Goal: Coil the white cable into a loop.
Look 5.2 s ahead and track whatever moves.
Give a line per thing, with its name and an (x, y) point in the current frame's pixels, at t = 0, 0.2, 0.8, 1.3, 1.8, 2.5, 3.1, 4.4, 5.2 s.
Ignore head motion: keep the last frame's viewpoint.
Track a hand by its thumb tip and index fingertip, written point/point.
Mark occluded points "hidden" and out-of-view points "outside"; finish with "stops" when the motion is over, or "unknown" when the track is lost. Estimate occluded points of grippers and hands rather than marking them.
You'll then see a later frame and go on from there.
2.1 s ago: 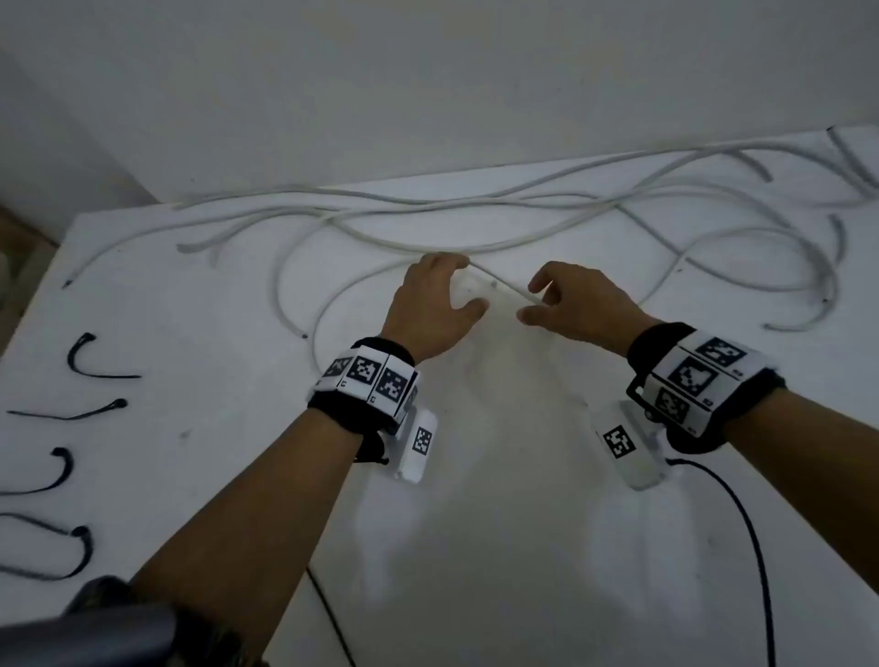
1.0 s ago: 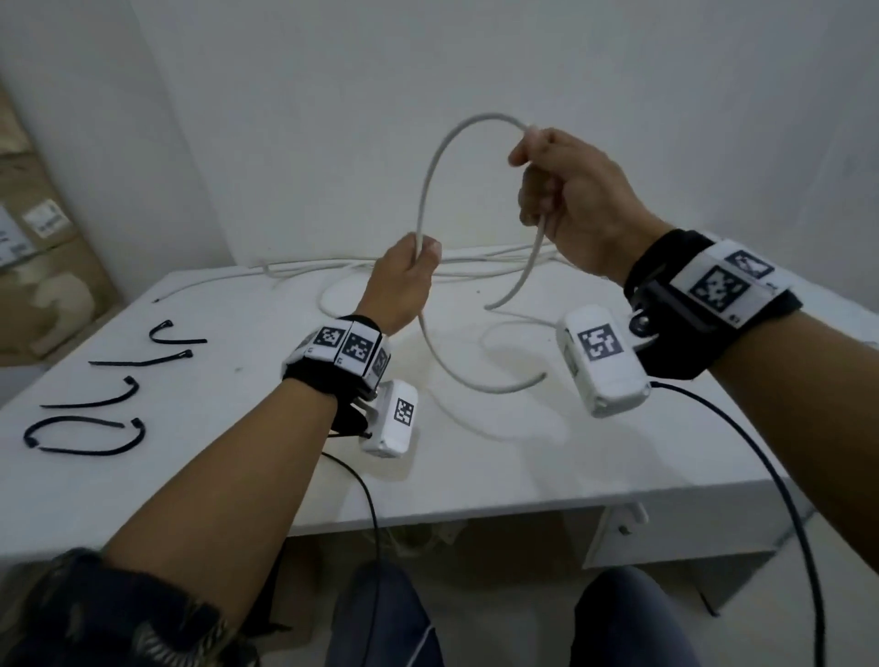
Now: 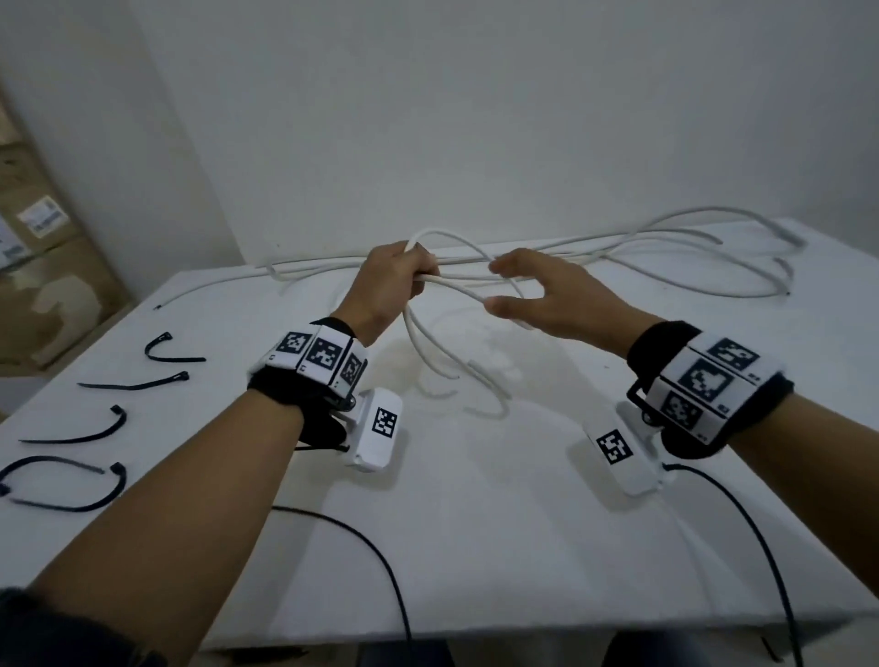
white cable: (437, 282) (428, 268) (422, 302) (406, 292) (402, 336) (361, 323) (388, 261) (490, 317) (392, 268)
left hand: (425, 260)/(426, 278) (408, 243)/(416, 265) (410, 217)/(417, 249) (351, 209)/(362, 238) (299, 136)/(304, 195) (290, 149)/(286, 199) (315, 157)/(282, 167) (437, 371)/(432, 366) (371, 261)/(383, 296)
right hand: (484, 300)/(490, 277) (461, 275)/(464, 303) (433, 242)/(425, 257) (445, 296)/(441, 288) (337, 243)/(369, 280) (435, 209)/(424, 233) (405, 226)/(385, 255) (458, 186)/(448, 210) (406, 197)/(398, 216)

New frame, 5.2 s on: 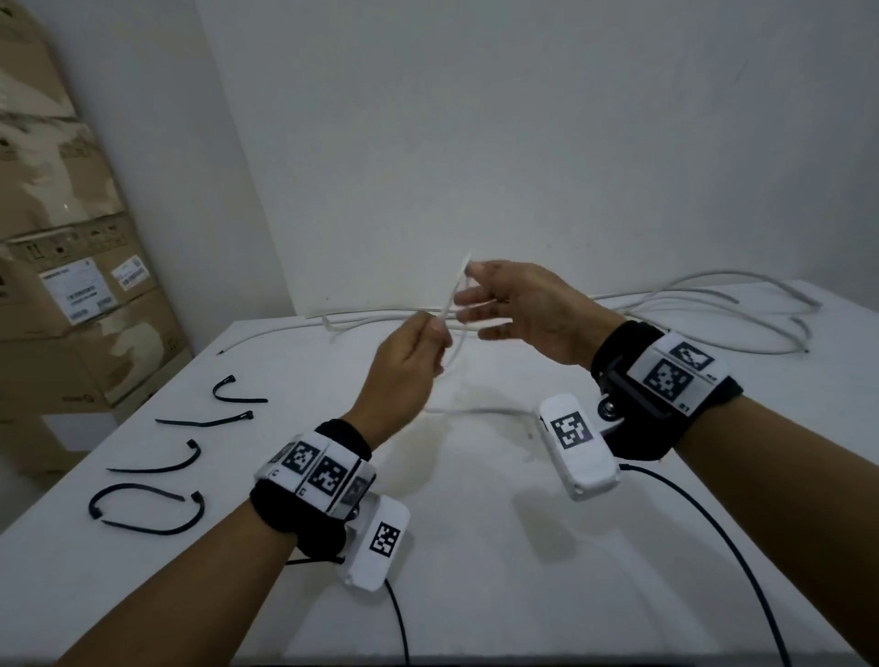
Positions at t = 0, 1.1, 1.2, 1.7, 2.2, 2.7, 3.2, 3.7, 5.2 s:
white cable: (453, 323) (421, 374) (420, 370) (433, 371) (443, 358) (451, 375) (454, 357) (462, 342) (467, 388)
left hand: (437, 317)/(445, 347) (318, 266)/(342, 285) (310, 261)/(333, 279) (351, 256)/(369, 272) (394, 269)/(418, 286) (429, 294)/(429, 310) (415, 295)/(435, 307) (418, 296)/(437, 317) (414, 293)/(418, 314)
right hand: (468, 267)/(459, 281) (484, 452)/(453, 454) (487, 473)/(438, 455) (499, 298)/(486, 295) (456, 276)/(441, 251) (434, 297)/(418, 275) (461, 293)/(458, 271) (517, 284)/(511, 280) (465, 282)/(467, 285)

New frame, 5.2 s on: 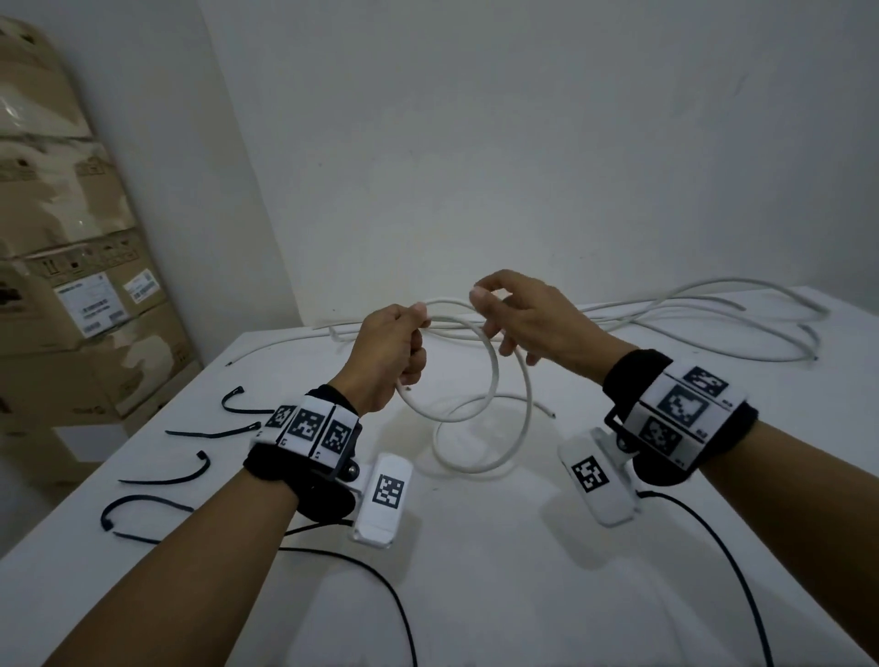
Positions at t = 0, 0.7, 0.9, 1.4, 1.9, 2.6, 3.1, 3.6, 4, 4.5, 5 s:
white cable: (474, 399) (474, 416) (476, 412) (481, 414) (477, 405) (478, 405) (469, 372) (474, 376) (469, 376) (466, 377) (455, 372)
left hand: (421, 305)/(424, 325) (446, 301)/(454, 336) (435, 301)/(449, 329) (446, 315)/(454, 341) (443, 314)/(446, 338) (446, 308)/(443, 339) (413, 286)/(422, 317) (419, 328)/(422, 333) (420, 290)/(422, 325) (411, 290)/(418, 322) (384, 281)/(399, 317)
right hand: (471, 294)/(473, 296) (443, 342)/(456, 342) (461, 333)/(472, 332) (453, 332)/(468, 334) (463, 329)/(472, 330) (450, 320)/(450, 338) (466, 316)/(460, 333) (481, 314)/(473, 328) (468, 306)/(457, 329) (465, 308)/(455, 328) (461, 311)/(448, 319)

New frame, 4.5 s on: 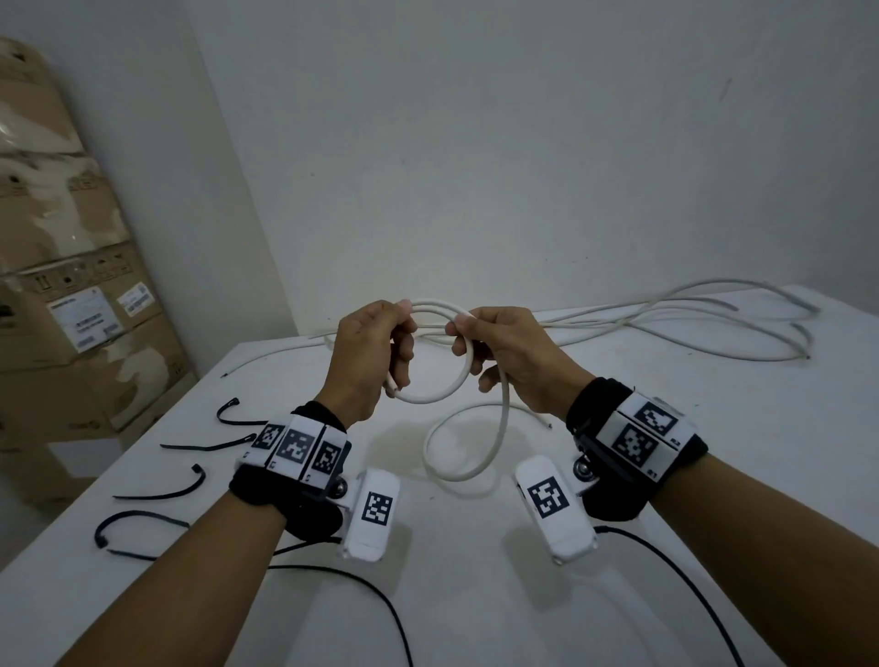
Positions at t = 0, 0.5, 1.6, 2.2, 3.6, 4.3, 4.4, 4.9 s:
white cable: (460, 384) (449, 379) (454, 387) (451, 401) (420, 348) (410, 357) (413, 362) (411, 374)
left hand: (403, 299)/(411, 330) (376, 290)/(392, 325) (426, 290)/(424, 315) (427, 297)/(425, 329) (343, 278)/(357, 301) (365, 298)/(380, 319) (374, 305)/(384, 323) (381, 312)/(392, 340)
right hand: (457, 315)/(448, 335) (454, 319)/(440, 327) (446, 314)/(440, 340) (442, 314)/(433, 342) (436, 355)/(421, 379) (436, 361)/(426, 383) (438, 358)/(428, 383) (434, 355)/(418, 374)

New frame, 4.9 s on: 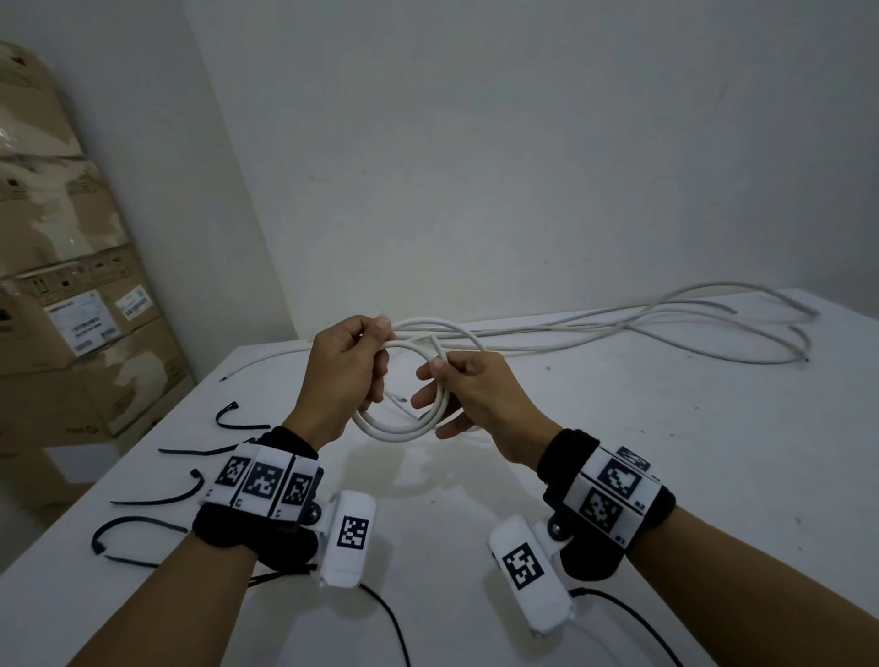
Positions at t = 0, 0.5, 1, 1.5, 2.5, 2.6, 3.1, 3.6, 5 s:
white cable: (412, 378) (406, 382) (413, 369) (401, 389) (417, 377) (417, 378) (411, 388) (436, 420) (426, 412)
left hand: (381, 316)/(393, 344) (390, 315)/(391, 344) (370, 325)/(372, 345) (381, 322)/(391, 339) (384, 355)/(388, 343) (383, 357)/(388, 347) (393, 352)/(376, 304) (413, 345)/(419, 370) (411, 342)/(423, 362)
right hand: (434, 359)/(419, 378) (425, 353)/(412, 378) (446, 353)/(443, 383) (419, 371)/(420, 400) (443, 367)/(435, 384) (443, 375)/(439, 392) (438, 374)/(444, 395) (441, 360)/(439, 354) (432, 352)/(424, 363)

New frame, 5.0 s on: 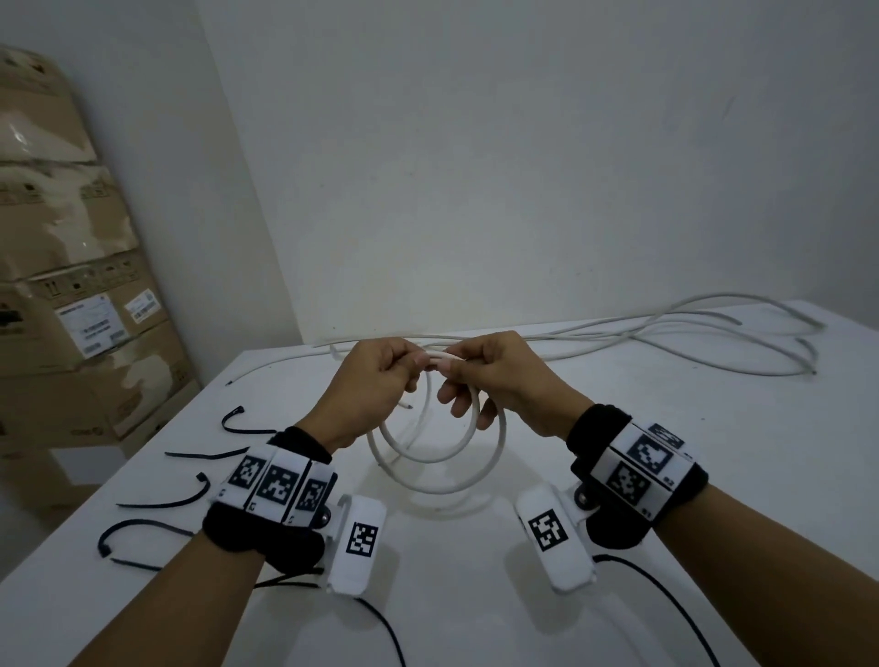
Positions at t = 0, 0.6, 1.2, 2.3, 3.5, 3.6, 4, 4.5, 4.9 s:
white cable: (434, 419) (443, 409) (435, 414) (433, 400) (459, 402) (459, 401) (458, 403) (462, 406) (438, 384)
left hand: (420, 349)/(431, 369) (407, 332)/(425, 356) (419, 338)/(431, 356) (387, 315)/(407, 333) (432, 369)/(430, 384) (437, 378)/(432, 388) (440, 408)/(426, 377) (421, 305)/(422, 348) (371, 295)/(392, 331)
right hand: (440, 360)/(433, 370) (452, 335)/(448, 353) (432, 348)/(438, 360) (460, 321)/(444, 349) (446, 313)/(457, 343) (447, 313)/(460, 342) (445, 311)/(456, 342) (451, 317)/(451, 350) (462, 324)/(446, 358)

